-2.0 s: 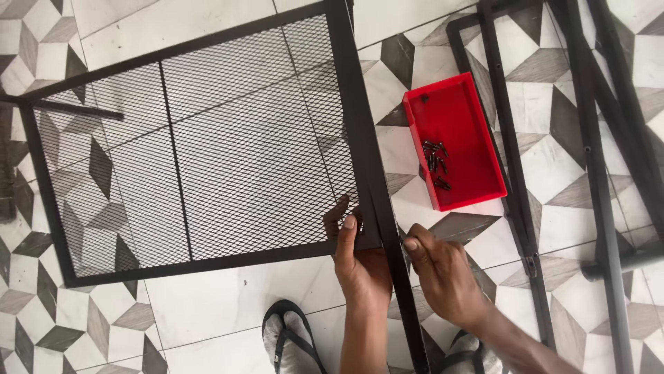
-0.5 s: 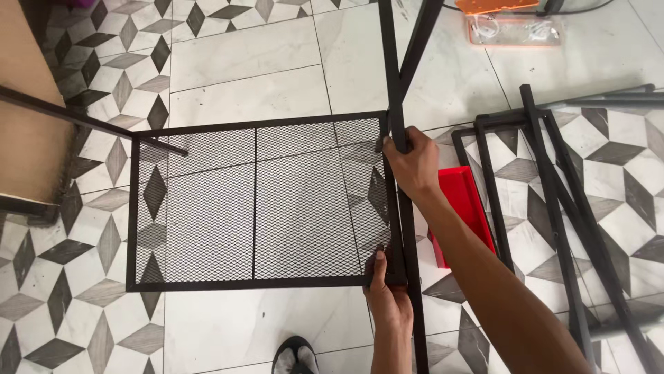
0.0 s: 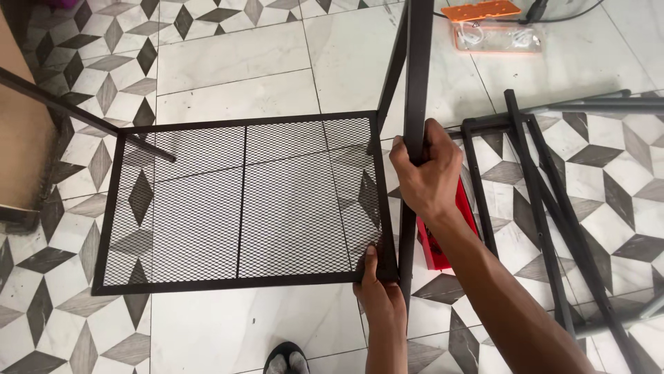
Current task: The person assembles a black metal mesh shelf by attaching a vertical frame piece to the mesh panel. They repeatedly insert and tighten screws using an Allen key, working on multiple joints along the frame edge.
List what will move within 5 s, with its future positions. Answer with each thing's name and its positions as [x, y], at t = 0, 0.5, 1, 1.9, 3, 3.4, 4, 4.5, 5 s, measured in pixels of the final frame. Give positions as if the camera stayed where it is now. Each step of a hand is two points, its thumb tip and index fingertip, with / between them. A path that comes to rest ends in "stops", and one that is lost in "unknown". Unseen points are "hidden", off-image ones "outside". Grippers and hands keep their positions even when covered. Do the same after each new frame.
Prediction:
black mesh shelf panel with attached legs: [244, 203] [239, 180] [242, 187] [241, 183] [245, 180] [250, 176] stops
long black metal frame post: [414, 140] [457, 149] [446, 164] [449, 169] [406, 148] [357, 142] [352, 143] [317, 127] [312, 130]
left hand: [370, 253]/[371, 249] [369, 213]/[369, 216] [363, 229]/[369, 231] [361, 233]/[371, 221] [369, 228]/[386, 225] [371, 228]/[385, 224] [373, 226]/[386, 224] [368, 224]/[381, 223] [368, 225]/[380, 224]
right hand: [400, 139]/[412, 152] [432, 140]/[445, 136] [407, 194]/[417, 190] [408, 206]/[425, 186] [427, 252]/[415, 242] [414, 253]/[414, 250] [414, 250]/[412, 244] [410, 247]/[408, 242] [410, 246]/[411, 265]

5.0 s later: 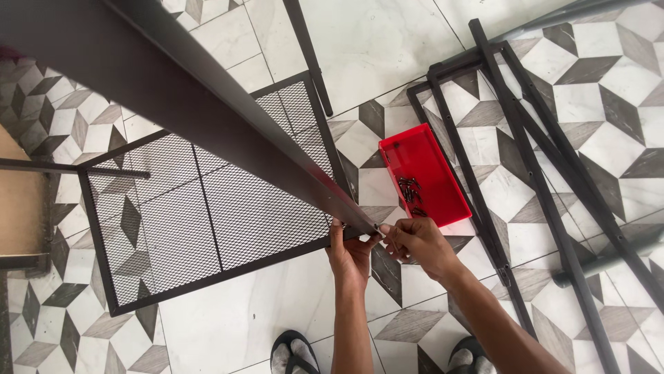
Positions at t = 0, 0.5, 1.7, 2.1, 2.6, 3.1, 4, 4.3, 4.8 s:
black mesh shelf panel with attached legs: [209, 202] [209, 201] [215, 209] [217, 224] [218, 168] [213, 183] [215, 178] [218, 172] [216, 177]
long black metal frame post: [254, 140] [247, 144] [226, 156] [215, 180] [211, 207] [210, 225] [212, 217] [213, 208] [213, 216]
left hand: [336, 219]/[351, 213] [335, 222]/[350, 214] [339, 227]/[348, 214] [335, 226]/[348, 218] [329, 227]/[356, 226] stops
right hand: [384, 228]/[390, 246] [385, 225]/[389, 246] [399, 235]/[389, 238] [395, 228]/[387, 231] [391, 229]/[391, 229] [386, 230]/[386, 233] [388, 237]/[382, 226] [393, 240]/[386, 234] [389, 227]/[385, 218]

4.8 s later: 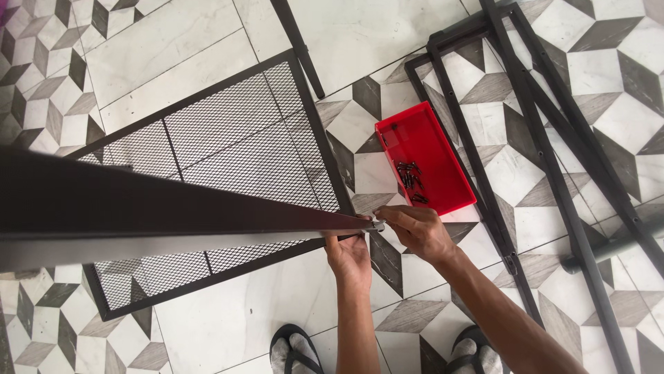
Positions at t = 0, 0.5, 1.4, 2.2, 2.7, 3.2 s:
black mesh shelf panel with attached legs: [197, 177] [191, 189] [191, 190] [188, 187] [186, 188] [198, 216]
long black metal frame post: [197, 218] [199, 240] [199, 241] [203, 285] [191, 232] [191, 167]
small Allen key: [377, 220] [373, 218] [379, 218] [376, 245] [374, 246] hidden
left hand: [322, 223]/[351, 219] [325, 225]/[344, 222] [320, 220]/[332, 206] [309, 225]/[326, 207] [320, 224]/[324, 204] [319, 212]/[332, 195]
right hand: [385, 220]/[380, 211] [381, 218]/[372, 210] [376, 233]/[371, 214] [375, 235]/[378, 243] [376, 235]/[380, 248] [421, 206]/[407, 207]

